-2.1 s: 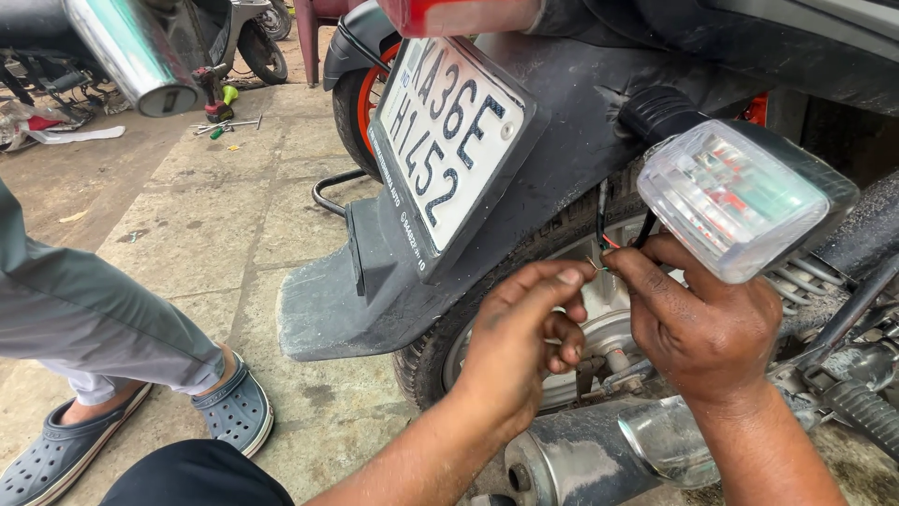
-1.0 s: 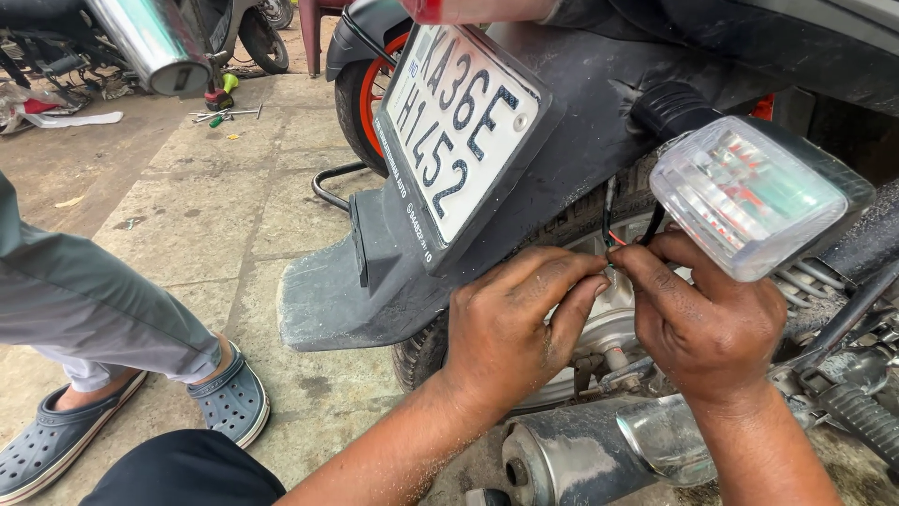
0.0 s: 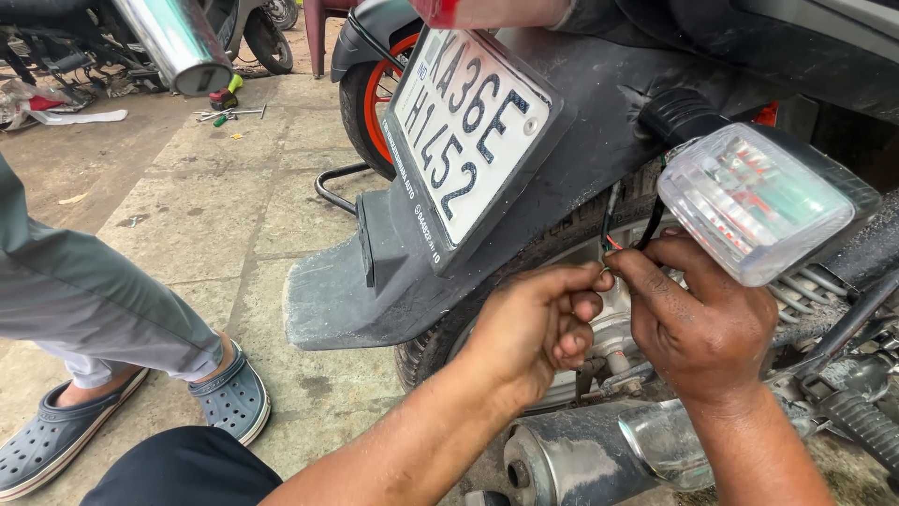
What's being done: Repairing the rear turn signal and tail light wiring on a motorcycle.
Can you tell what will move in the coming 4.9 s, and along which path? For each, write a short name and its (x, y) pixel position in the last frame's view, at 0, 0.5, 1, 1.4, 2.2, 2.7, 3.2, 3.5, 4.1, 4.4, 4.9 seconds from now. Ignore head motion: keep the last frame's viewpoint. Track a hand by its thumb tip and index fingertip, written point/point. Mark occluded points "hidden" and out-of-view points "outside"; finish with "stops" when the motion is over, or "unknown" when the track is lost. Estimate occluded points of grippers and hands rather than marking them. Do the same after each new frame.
black-sleeved green and orange turn signal wires: (612, 246) (614, 245) (615, 243) (612, 245) (589, 258) (599, 259) (610, 267) (610, 266) (629, 247) (647, 267) (649, 279)
left hand: (596, 274)/(603, 287) (604, 285)/(592, 268) (586, 286)/(579, 259) (565, 259)/(580, 302) (560, 237)/(568, 276) (555, 241)/(587, 253) (573, 247)/(581, 251) (573, 263)/(601, 246) (589, 284)/(596, 276) (584, 272)/(599, 256) (621, 267)/(641, 252)
right hand: (630, 257)/(621, 251) (627, 257)/(621, 251) (633, 257)/(619, 250) (625, 263)/(617, 254) (633, 267)/(641, 247) (616, 285)/(614, 269) (639, 302)/(640, 270) (660, 298)/(641, 276) (678, 274)/(676, 250) (711, 281)/(701, 263) (705, 311)/(690, 298)

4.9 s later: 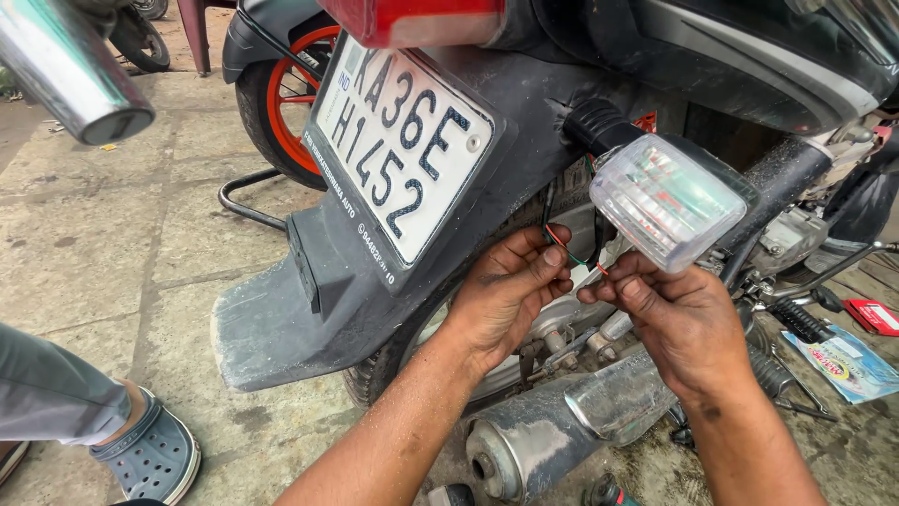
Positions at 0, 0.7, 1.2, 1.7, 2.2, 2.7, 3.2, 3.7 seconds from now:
black-sleeved green and orange turn signal wires: (582, 261) (580, 244) (548, 243) (554, 238) (552, 252) (550, 266) stops
roll of black electrical tape: hidden hidden hidden hidden hidden (565, 465) (537, 390) (532, 383)
left hand: (557, 253)/(571, 237) (554, 251)/(561, 241) (537, 256)/(542, 253) (512, 248)/(526, 243) (529, 320)/(538, 301) outside/(567, 433) (549, 445)/(548, 357) (543, 442)/(532, 401)
right hand: (628, 282)/(614, 273) (623, 269)/(628, 229) (565, 253)/(569, 234) (573, 291)/(577, 240) outside (584, 450)/(593, 430) (573, 433)/(584, 369) (575, 420)/(583, 368)

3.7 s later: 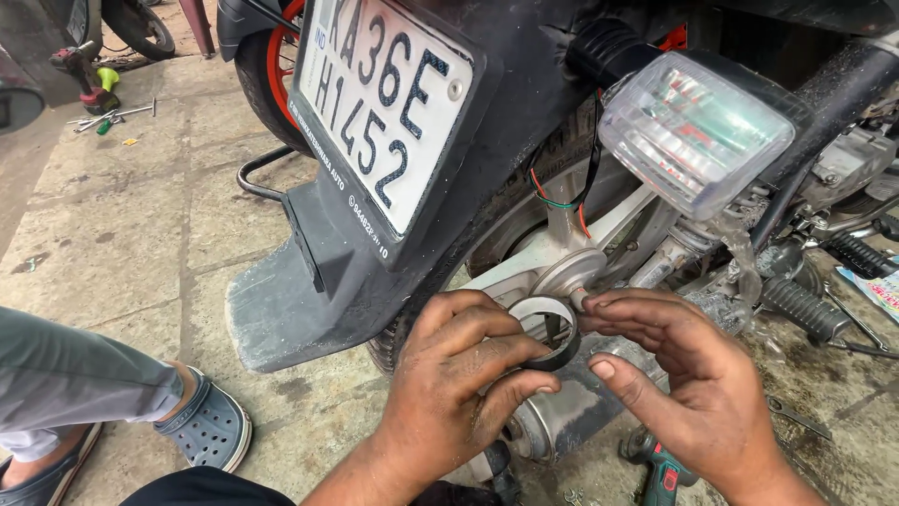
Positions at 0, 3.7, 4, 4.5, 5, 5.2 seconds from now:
black-sleeved green and orange turn signal wires: (563, 204) (563, 204) (521, 193) (545, 188) (568, 196) (579, 202)
strip of black electrical tape: hidden hidden hidden (525, 228) (553, 216) (548, 226)
left hand: (558, 396)/(543, 353) (314, 505)/(347, 482) (515, 304)/(502, 274) (513, 192)/(539, 160) (534, 188)/(555, 179) (543, 191)/(555, 183)
right hand: (596, 371)/(602, 313) (522, 292)/(538, 281) (519, 223)/(539, 203) (560, 198)/(561, 198) (579, 193)/(578, 185) (585, 201)/(589, 189)

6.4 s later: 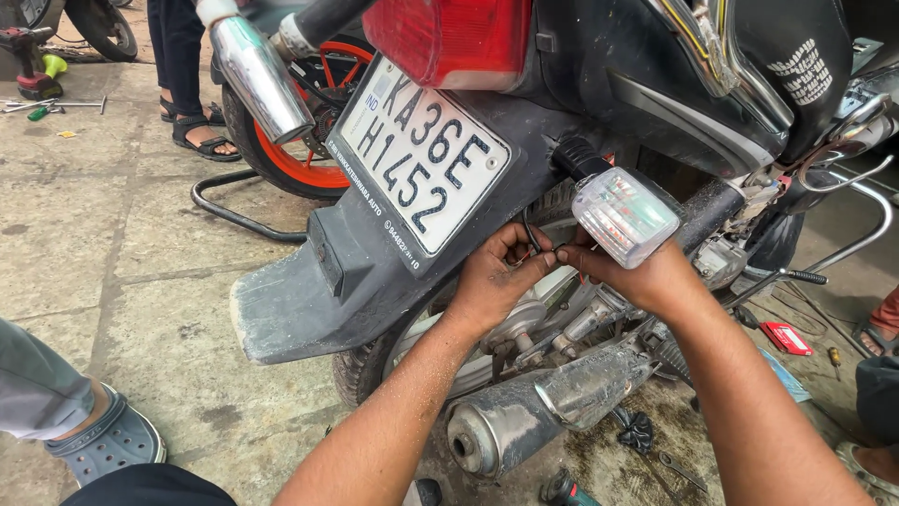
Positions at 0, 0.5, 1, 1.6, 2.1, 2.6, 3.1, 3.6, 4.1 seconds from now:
black-sleeved green and orange turn signal wires: (548, 249) (544, 247) (539, 249) (543, 263) (535, 257) (540, 255) (534, 262) (562, 281) (587, 279)
strip of black electrical tape: (542, 257) (540, 254) (545, 230) (539, 263) (540, 260) (549, 257) (536, 254) (548, 290) (560, 290)
left hand: (554, 261)/(547, 253) (554, 260)/(546, 249) (540, 246)/(536, 239) (529, 247)/(535, 247) (530, 259)/(534, 250) (540, 250)/(541, 244) (524, 244)/(522, 236) (541, 296)/(537, 276) (542, 307)/(533, 303)
right hand: (564, 261)/(575, 253) (561, 260)/(567, 249) (552, 262)/(559, 249) (556, 288)/(543, 268) (544, 264)/(553, 257) (549, 269)/(561, 264) (567, 276)/(583, 252) (573, 291)/(585, 252) (586, 290)/(592, 264)

